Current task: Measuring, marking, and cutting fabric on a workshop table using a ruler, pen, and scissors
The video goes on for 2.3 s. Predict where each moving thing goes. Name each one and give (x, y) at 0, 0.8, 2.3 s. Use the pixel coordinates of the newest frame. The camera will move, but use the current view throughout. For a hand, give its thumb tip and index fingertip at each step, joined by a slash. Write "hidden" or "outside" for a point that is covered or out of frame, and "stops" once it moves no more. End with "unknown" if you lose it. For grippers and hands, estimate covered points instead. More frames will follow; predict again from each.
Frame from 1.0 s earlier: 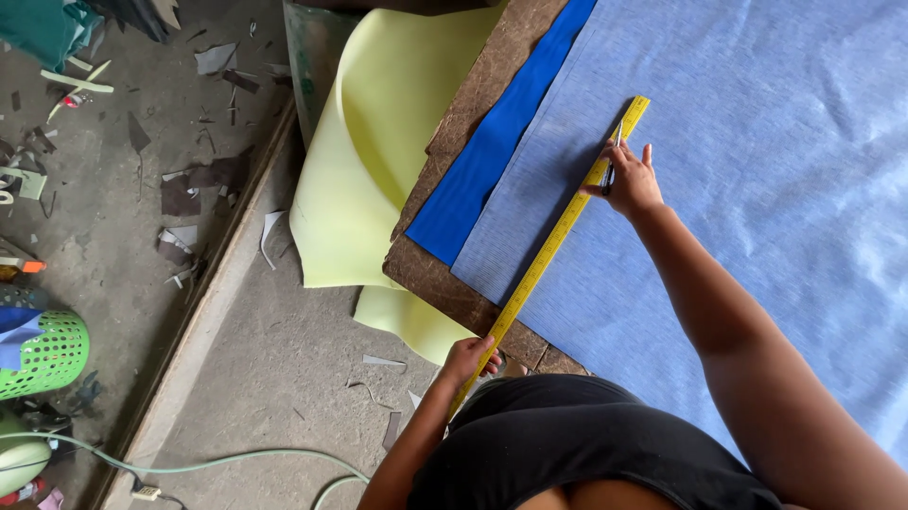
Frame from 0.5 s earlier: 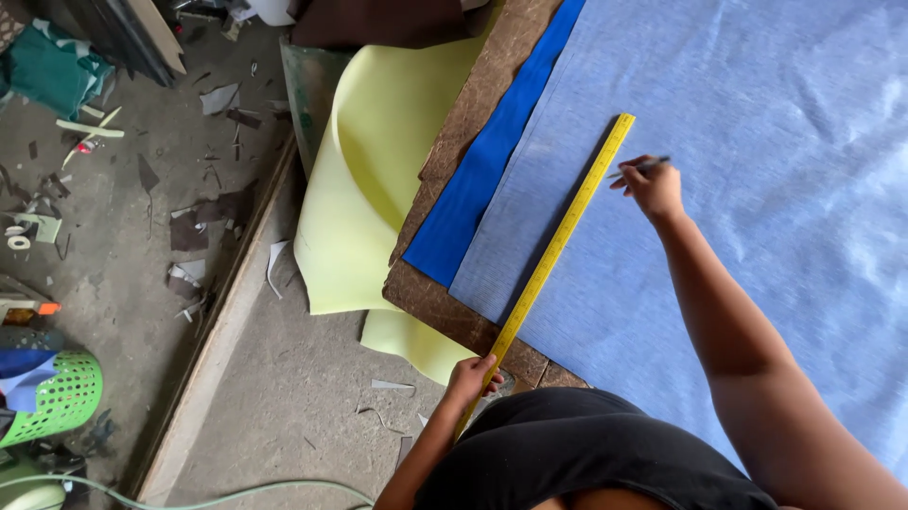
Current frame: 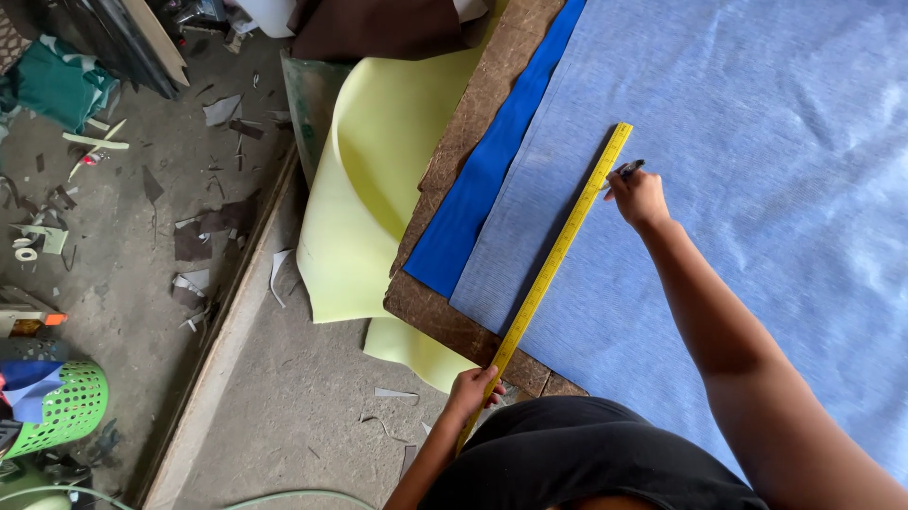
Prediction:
long yellow ruler: (545, 279) (547, 280) outside
black pen: (624, 171) (655, 104) outside
left hand: (499, 364)/(500, 381) (496, 368)/(501, 380) outside
right hand: (612, 176)/(605, 196) (647, 106)/(636, 126) outside

